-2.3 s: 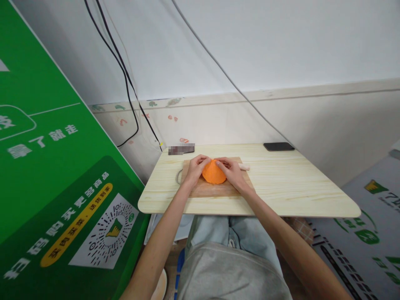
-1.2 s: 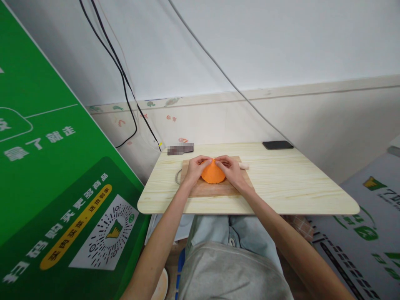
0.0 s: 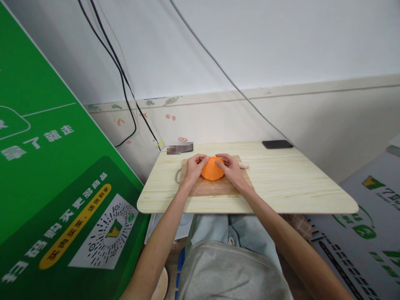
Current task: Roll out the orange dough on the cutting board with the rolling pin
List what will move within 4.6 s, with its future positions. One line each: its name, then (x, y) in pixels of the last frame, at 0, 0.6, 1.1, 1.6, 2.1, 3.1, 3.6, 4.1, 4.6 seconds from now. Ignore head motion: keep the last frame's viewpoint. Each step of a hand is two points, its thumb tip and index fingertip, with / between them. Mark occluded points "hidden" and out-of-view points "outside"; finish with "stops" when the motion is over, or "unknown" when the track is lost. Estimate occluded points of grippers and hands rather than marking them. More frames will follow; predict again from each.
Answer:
left hand: (210, 157)/(208, 158) (202, 154)/(202, 154) (215, 159)/(214, 153) (217, 164)/(215, 153) (217, 163)/(213, 150) (212, 158)/(212, 152) (209, 154)/(210, 155) (209, 155)/(209, 158) (211, 156)/(212, 155)

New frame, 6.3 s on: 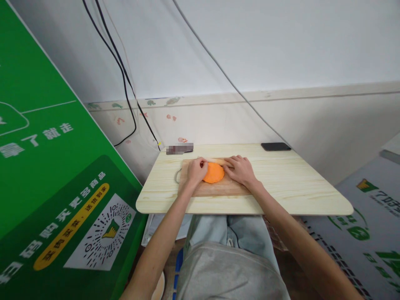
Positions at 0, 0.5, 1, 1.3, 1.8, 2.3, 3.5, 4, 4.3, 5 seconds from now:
left hand: (204, 164)/(208, 165) (215, 174)/(214, 170) (215, 176)/(215, 170) (214, 175)/(214, 169) (220, 180)/(215, 167) (219, 181)/(217, 172) (215, 178)/(214, 170) stops

